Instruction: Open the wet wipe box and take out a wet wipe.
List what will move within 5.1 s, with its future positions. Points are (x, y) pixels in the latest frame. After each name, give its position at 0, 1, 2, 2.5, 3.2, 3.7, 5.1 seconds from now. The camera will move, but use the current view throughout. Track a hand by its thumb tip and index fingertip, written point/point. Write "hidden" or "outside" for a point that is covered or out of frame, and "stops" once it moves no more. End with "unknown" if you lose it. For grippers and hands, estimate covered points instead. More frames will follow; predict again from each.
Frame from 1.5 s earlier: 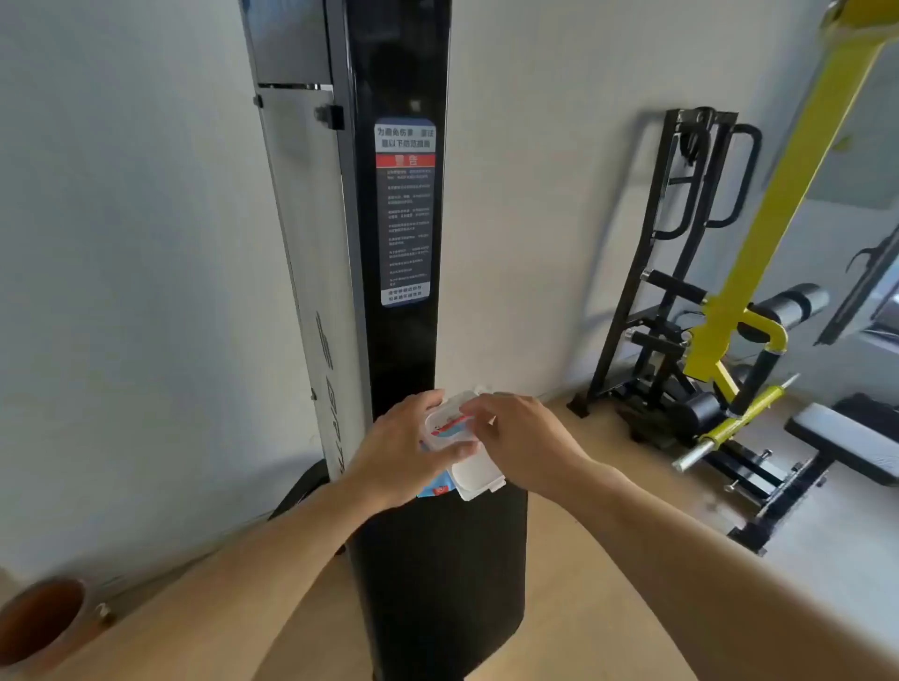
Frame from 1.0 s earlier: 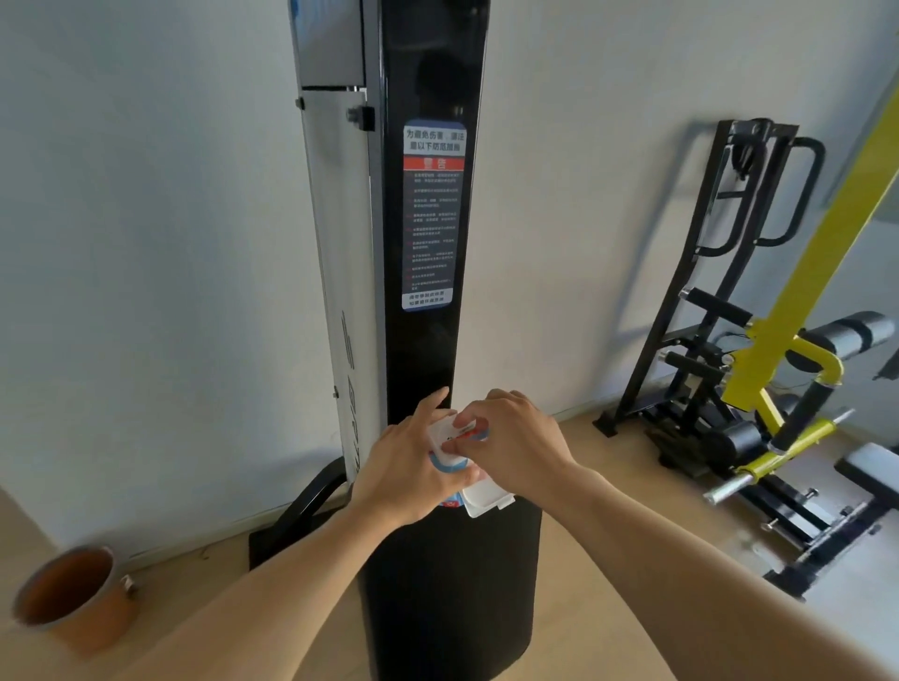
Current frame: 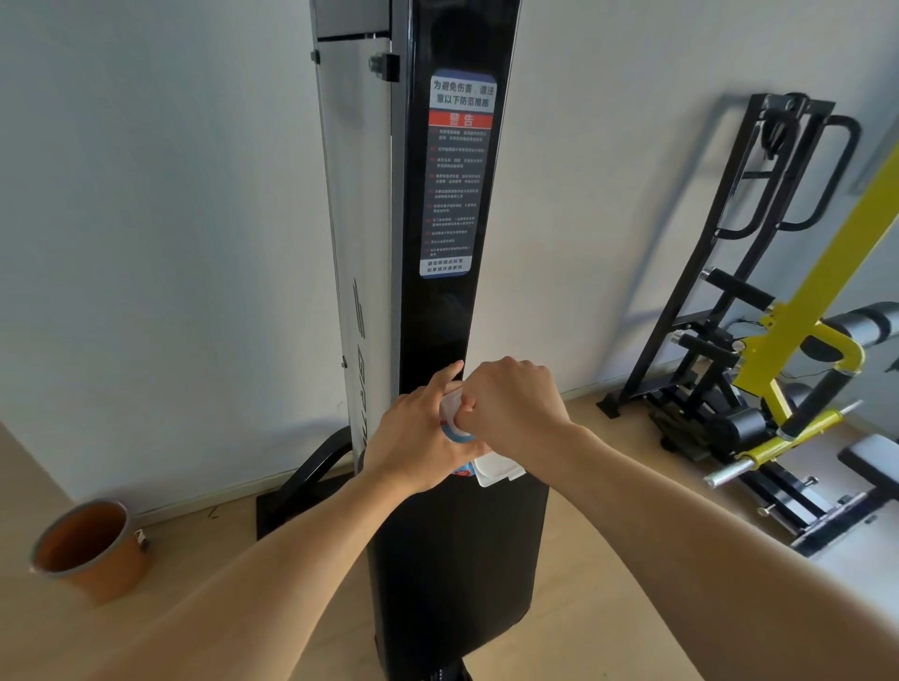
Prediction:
blue wet wipe pack with white lid: (469, 435) (483, 433) (493, 426) stops
white wet wipe: hidden hidden (501, 358) (526, 324) (570, 459) (551, 461) (547, 454)
left hand: (495, 436)/(461, 361) (497, 435)/(487, 397) stops
right hand: (457, 397)/(469, 390) (477, 391)/(486, 382) (526, 301)/(516, 312) (589, 232)/(583, 241) (498, 380)/(500, 386) (476, 375)/(479, 378) (515, 355)/(501, 359)

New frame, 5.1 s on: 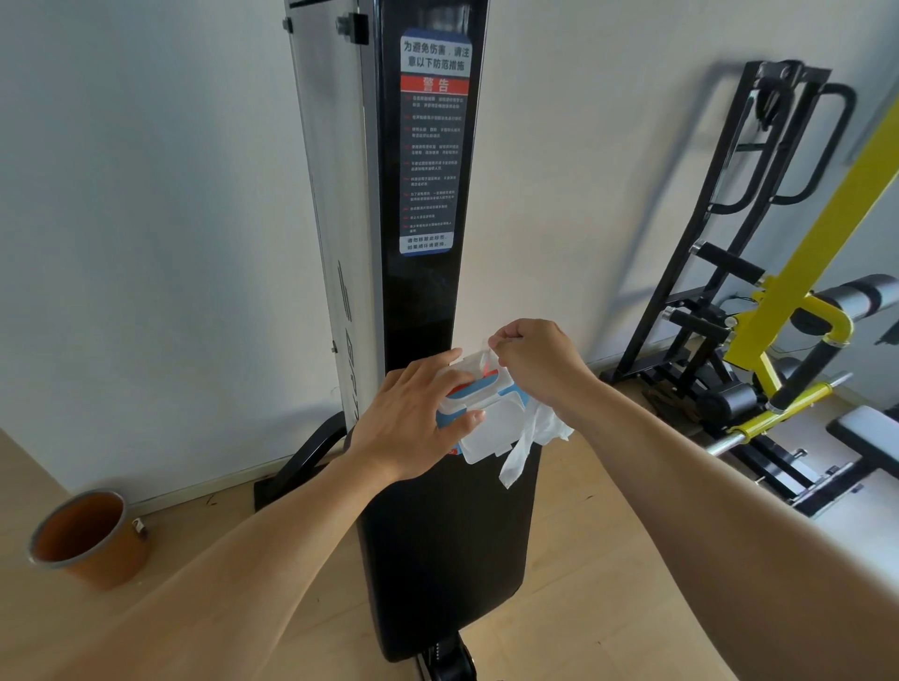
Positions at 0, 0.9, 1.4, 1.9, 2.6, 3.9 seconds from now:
blue wet wipe pack with white lid: (479, 403) (461, 416) (472, 405) (485, 395) (470, 398) (447, 382)
white wet wipe: (534, 433) (525, 454) (542, 453) (581, 460) (532, 449) (615, 485)
left hand: (479, 408)/(472, 375) (478, 415)/(444, 337) (479, 419)/(462, 381) (465, 393)/(460, 349) (461, 405)/(429, 324) (606, 484)/(595, 501)
right hand: (500, 333)/(486, 338) (448, 376)/(446, 386) (486, 366)/(489, 357) (533, 373)/(524, 370) (456, 354)/(502, 371) (606, 412)/(601, 427)

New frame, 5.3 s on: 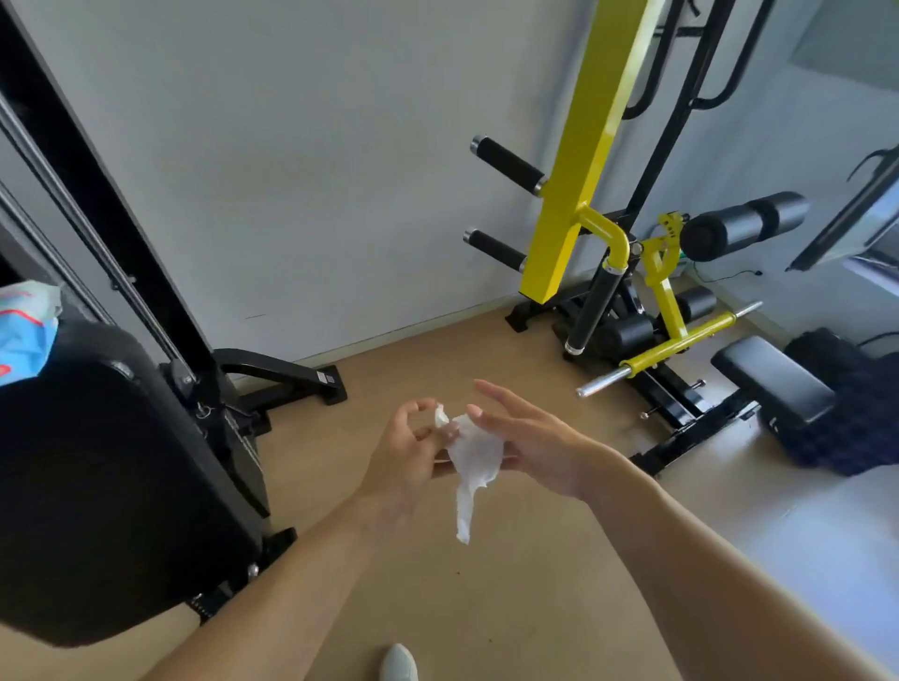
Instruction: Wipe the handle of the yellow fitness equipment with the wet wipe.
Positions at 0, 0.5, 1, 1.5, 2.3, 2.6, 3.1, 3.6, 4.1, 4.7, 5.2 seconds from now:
white wet wipe: (472, 458) (457, 387) (623, 331) (620, 289) (600, 295) (596, 293) (607, 279) (598, 289) (593, 305) (605, 283) (599, 304)
left hand: (456, 425)/(444, 406) (446, 369)/(451, 367) (585, 290)/(584, 267) (622, 260)/(622, 235) (622, 247)/(619, 246) (621, 249)/(619, 246) (621, 245)/(631, 235) (616, 249)/(630, 230) (613, 254)/(631, 224) (611, 270)/(625, 227) (615, 265)/(626, 224)
right hand: (468, 415)/(469, 390) (468, 360)/(480, 376) (631, 325)/(623, 341) (624, 292)/(612, 275) (607, 288)/(609, 270) (591, 288)/(594, 287) (598, 278)/(603, 278) (587, 289)/(596, 288) (588, 301)/(588, 292) (600, 282)/(618, 255) (592, 297)/(600, 279)

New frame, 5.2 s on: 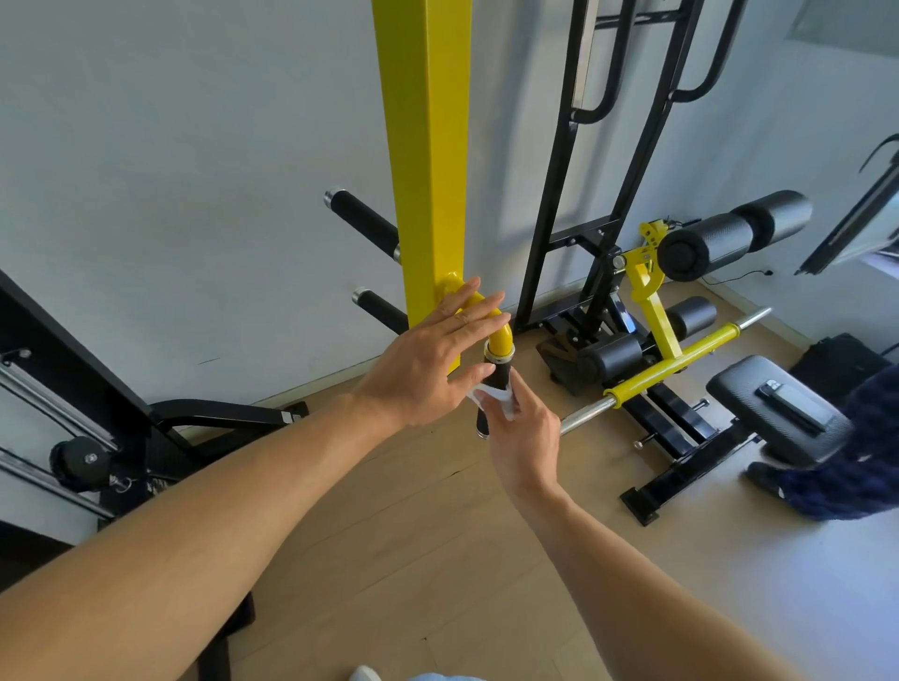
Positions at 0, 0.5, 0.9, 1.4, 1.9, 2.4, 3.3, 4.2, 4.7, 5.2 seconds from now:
white wet wipe: (493, 397) (499, 376) (494, 385) (485, 421) (476, 437) (345, 310) (360, 313) (353, 311) (359, 312) (365, 313)
left hand: (492, 361)/(504, 304) (477, 354)/(502, 304) (468, 354)/(505, 305) (468, 360)/(507, 304) (348, 327)/(358, 298) (338, 309)/(350, 326) (330, 312)/(369, 286) (330, 311)/(354, 270) (332, 320)/(359, 276) (327, 320)/(356, 274)
right hand: (482, 389)/(496, 363) (482, 371)/(497, 343) (480, 382)/(490, 362) (479, 421)/(485, 411) (478, 439)/(470, 425) (346, 316)/(348, 312) (376, 317)/(384, 304) (364, 311)/(374, 289) (367, 345)/(372, 284) (370, 321)/(376, 278)

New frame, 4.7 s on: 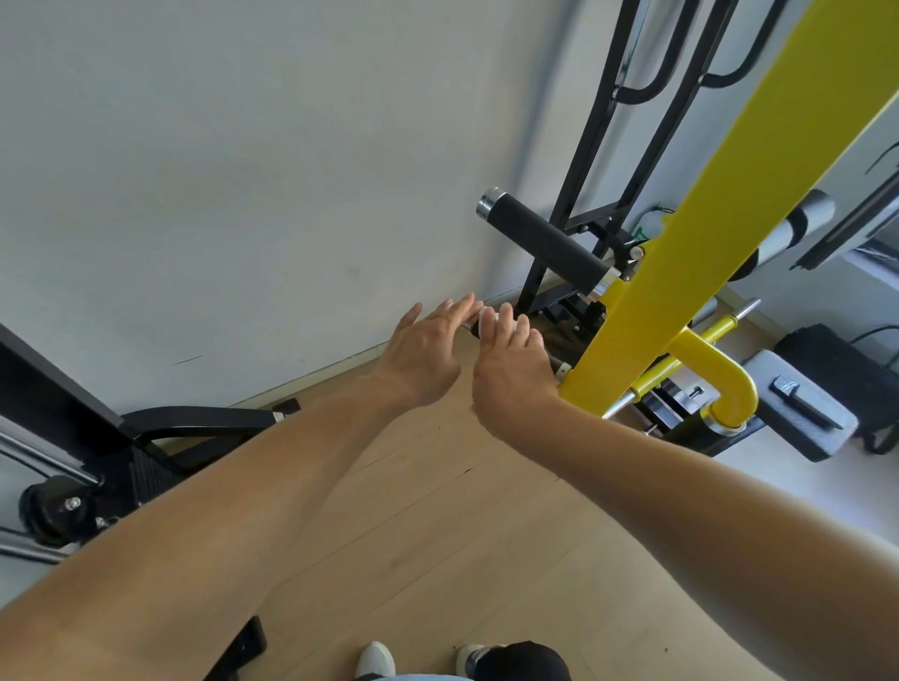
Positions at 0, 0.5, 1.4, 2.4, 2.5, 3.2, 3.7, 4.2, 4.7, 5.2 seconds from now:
white wet wipe: (473, 337) (482, 339) (473, 294) (501, 257) (491, 244) hidden hidden hidden hidden (522, 286)
left hand: (439, 347)/(469, 290) (431, 347)/(466, 289) (456, 282)/(461, 240) (473, 187)/(494, 186) (465, 181)/(493, 183) (473, 186)/(494, 187) (469, 186)/(489, 183) (472, 183)/(491, 184) stops
right hand: (481, 377)/(491, 303) (490, 349)/(495, 295) (510, 305)/(482, 253) (503, 231)/(511, 185) (496, 228)/(506, 175) (565, 262)/(574, 220) (565, 259)/(577, 219) (555, 248)/(564, 221) (501, 243)/(532, 212) (516, 240)/(548, 206)

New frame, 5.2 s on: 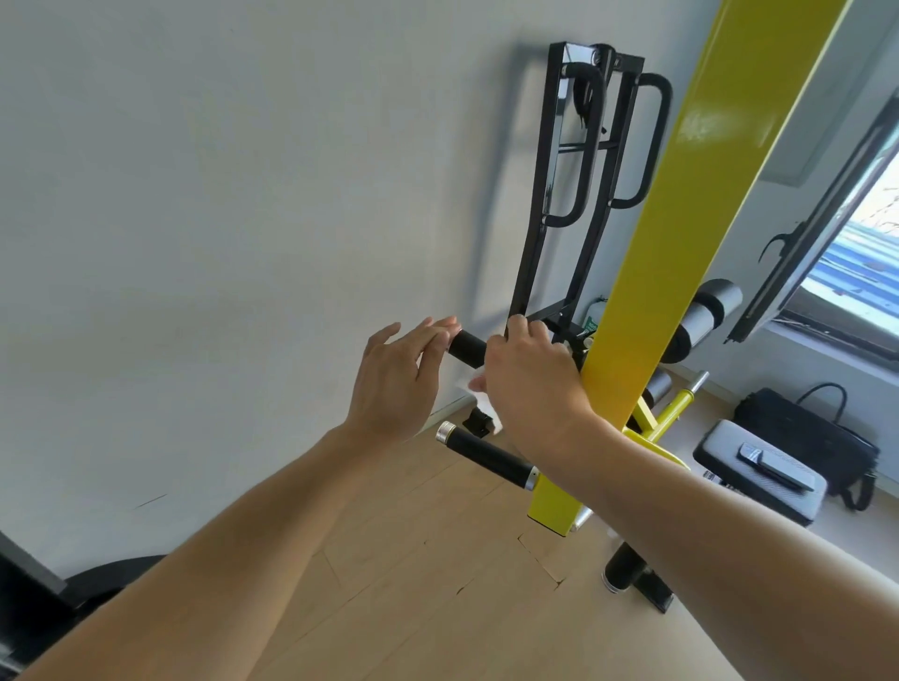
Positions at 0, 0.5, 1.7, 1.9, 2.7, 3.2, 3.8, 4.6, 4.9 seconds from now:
white wet wipe: (486, 407) (458, 377) (475, 359) (477, 356) (458, 359) (472, 471) outside hidden hidden
left hand: (438, 330)/(452, 323) (434, 329)/(447, 322) (447, 336)/(457, 329) (434, 329)/(444, 327) (434, 334)/(450, 328) (434, 366)/(445, 334) outside unknown
right hand: (476, 369)/(498, 338) (461, 355)/(465, 347) (465, 368)/(487, 280) (449, 398)/(483, 314) (483, 373)/(489, 376) (494, 459)/(467, 425) outside unknown

